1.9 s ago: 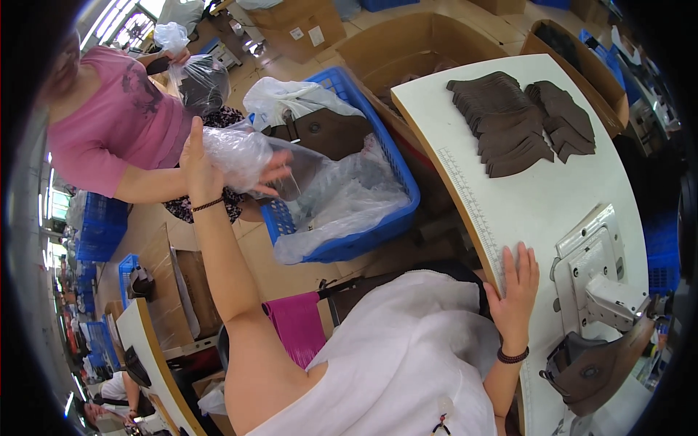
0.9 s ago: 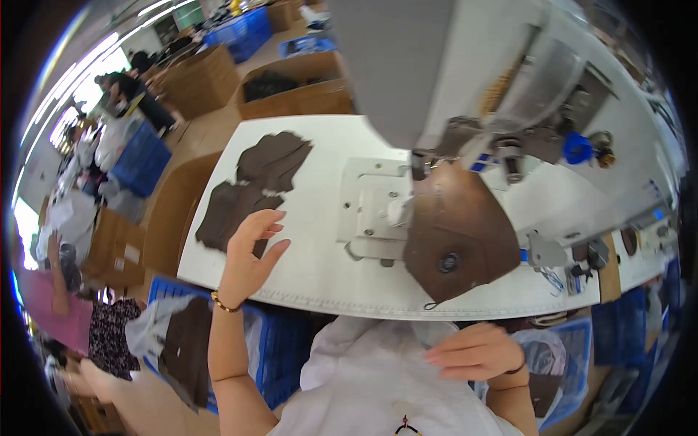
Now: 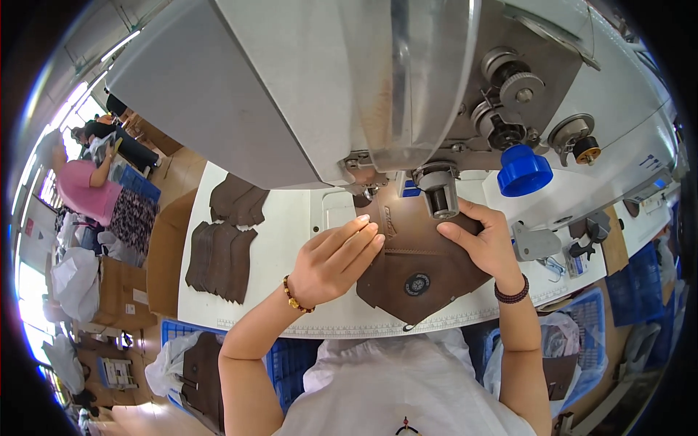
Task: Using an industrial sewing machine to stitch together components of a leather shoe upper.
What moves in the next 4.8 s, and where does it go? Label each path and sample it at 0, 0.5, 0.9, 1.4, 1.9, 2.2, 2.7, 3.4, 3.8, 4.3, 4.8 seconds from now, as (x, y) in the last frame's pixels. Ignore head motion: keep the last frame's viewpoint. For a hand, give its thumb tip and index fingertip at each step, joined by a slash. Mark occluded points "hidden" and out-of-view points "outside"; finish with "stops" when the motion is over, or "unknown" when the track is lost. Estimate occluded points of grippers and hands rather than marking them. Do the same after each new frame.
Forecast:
brown leather shoe upper with round badge: (420, 256) (417, 259) (412, 261) (417, 255) (417, 246) (429, 241) (429, 238) (424, 227) (421, 219) stops
left hand: (365, 249)/(379, 237) (364, 251)/(376, 240) (362, 253)/(375, 244) (362, 236)/(374, 229) (360, 238)/(377, 219) (355, 241)/(369, 225) (361, 244)/(372, 235) (360, 232)/(372, 220) (357, 231)/(369, 217) (360, 252)/(369, 238) (360, 249)/(369, 239)
right hand: (443, 229)/(443, 198) (442, 231)/(445, 207) (442, 238)/(446, 218) (443, 222)/(448, 208) (444, 218)/(464, 183) (406, 286)/(393, 260) (403, 298)/(393, 274) (413, 281)/(392, 257) (416, 262)/(392, 240) (419, 257)/(396, 240) (421, 260)/(398, 238)

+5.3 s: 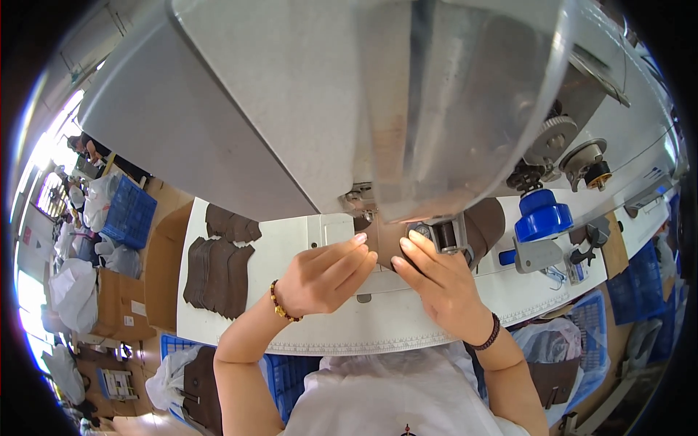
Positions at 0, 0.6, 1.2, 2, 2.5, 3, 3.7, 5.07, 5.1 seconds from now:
brown leather shoe upper with round badge: (421, 229) (477, 217) (477, 217) (476, 218) (421, 268) (459, 325) (444, 364) (209, 392) (208, 391)
left hand: (359, 261)/(369, 256) (356, 246)/(368, 234) (349, 244)/(357, 234) (352, 236)/(350, 232) (351, 290)/(368, 282) (395, 340)/(415, 331) (357, 399)/(360, 382) (223, 406)/(212, 394) (220, 406)/(209, 394)
right hand: (422, 281)/(401, 261) (429, 254)/(397, 234) (423, 242)/(406, 224) (419, 251)/(399, 230) (463, 317)/(522, 271) (485, 355)/(478, 323) (478, 402)/(477, 343) (344, 363)/(334, 354) (344, 363)/(334, 354)

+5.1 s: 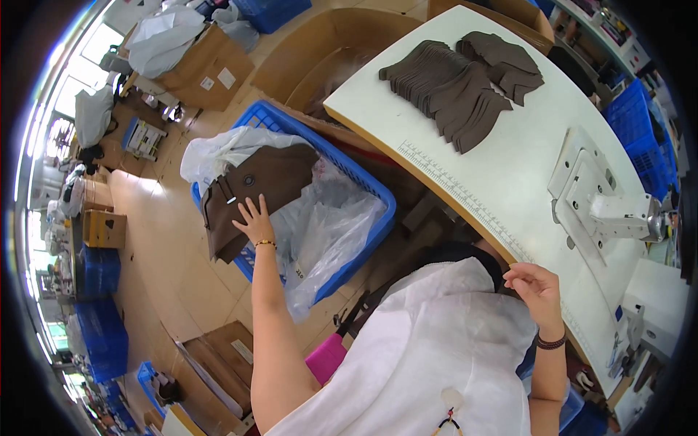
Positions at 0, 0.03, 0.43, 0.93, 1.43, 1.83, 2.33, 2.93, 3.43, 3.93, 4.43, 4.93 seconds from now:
stack of brown leather shoe uppers: (255, 198) (256, 196) (222, 155) (506, 118) (592, 226) (585, 203) (579, 216) (586, 217) (594, 230) (599, 230) (599, 233) (622, 246)
left hand: (261, 215)/(262, 194) (258, 212)/(259, 193) (194, 187)/(196, 165) (397, 217)/(429, 205) (543, 244)/(587, 236) (501, 152)/(519, 154) (527, 168)/(533, 176) (549, 216)/(549, 199) (575, 257)/(570, 240) (582, 271)/(573, 257) (571, 266)/(569, 242) (525, 233)/(529, 199)
right hand: (518, 282)/(514, 266) (516, 282)/(513, 266) (508, 280)/(502, 267) (605, 262)/(572, 190) (587, 230)/(598, 178) (590, 241)/(623, 195) (587, 255)/(606, 216) (586, 251)/(608, 212) (589, 262)/(591, 237) (591, 271)/(591, 241) (592, 270)/(596, 243) (595, 257)/(610, 217)

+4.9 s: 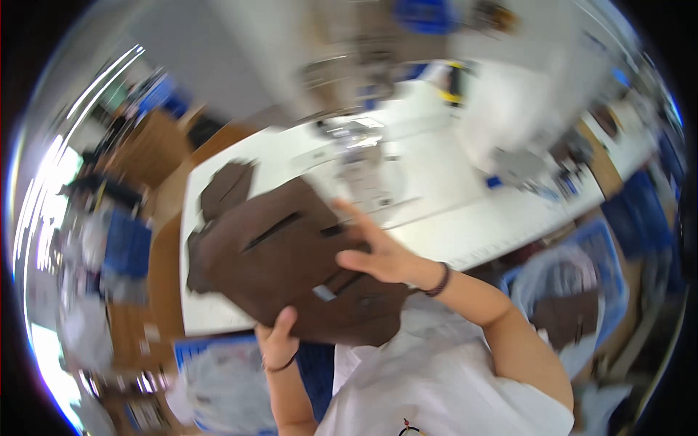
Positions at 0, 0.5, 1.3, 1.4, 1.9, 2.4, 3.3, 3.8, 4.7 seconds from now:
stack of brown leather shoe uppers: (297, 264) (283, 260) (309, 259) (310, 257) (314, 255) (298, 259) (283, 260) (246, 251) (271, 214)
brown leather shoe upper with strap: (565, 317) (565, 317) (565, 317) (581, 307) (585, 301) (631, 280) (550, 310) hidden hidden
left hand: (290, 312)/(280, 287) (221, 269)/(230, 250) (244, 235)/(246, 219) (247, 239)/(249, 221) (260, 239)/(257, 224) (242, 245)/(250, 234) (252, 288)/(242, 269) (232, 274)/(226, 257) (244, 229)/(249, 214)
right hand: (338, 261)/(336, 204) (462, 255)/(459, 240) (514, 333)/(521, 326) (521, 329)/(530, 322) (602, 305)/(612, 311) (652, 298)/(661, 296) (480, 248)/(471, 234) (460, 235)/(453, 228) (462, 240)/(461, 233)

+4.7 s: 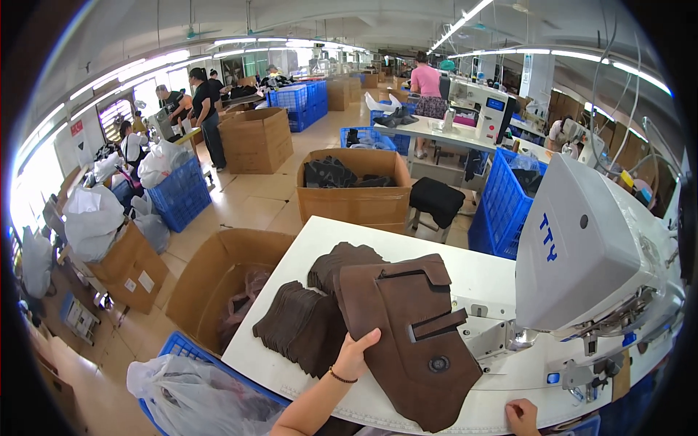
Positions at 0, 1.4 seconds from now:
left hand: (378, 331)/(380, 316) (385, 361)/(392, 338)

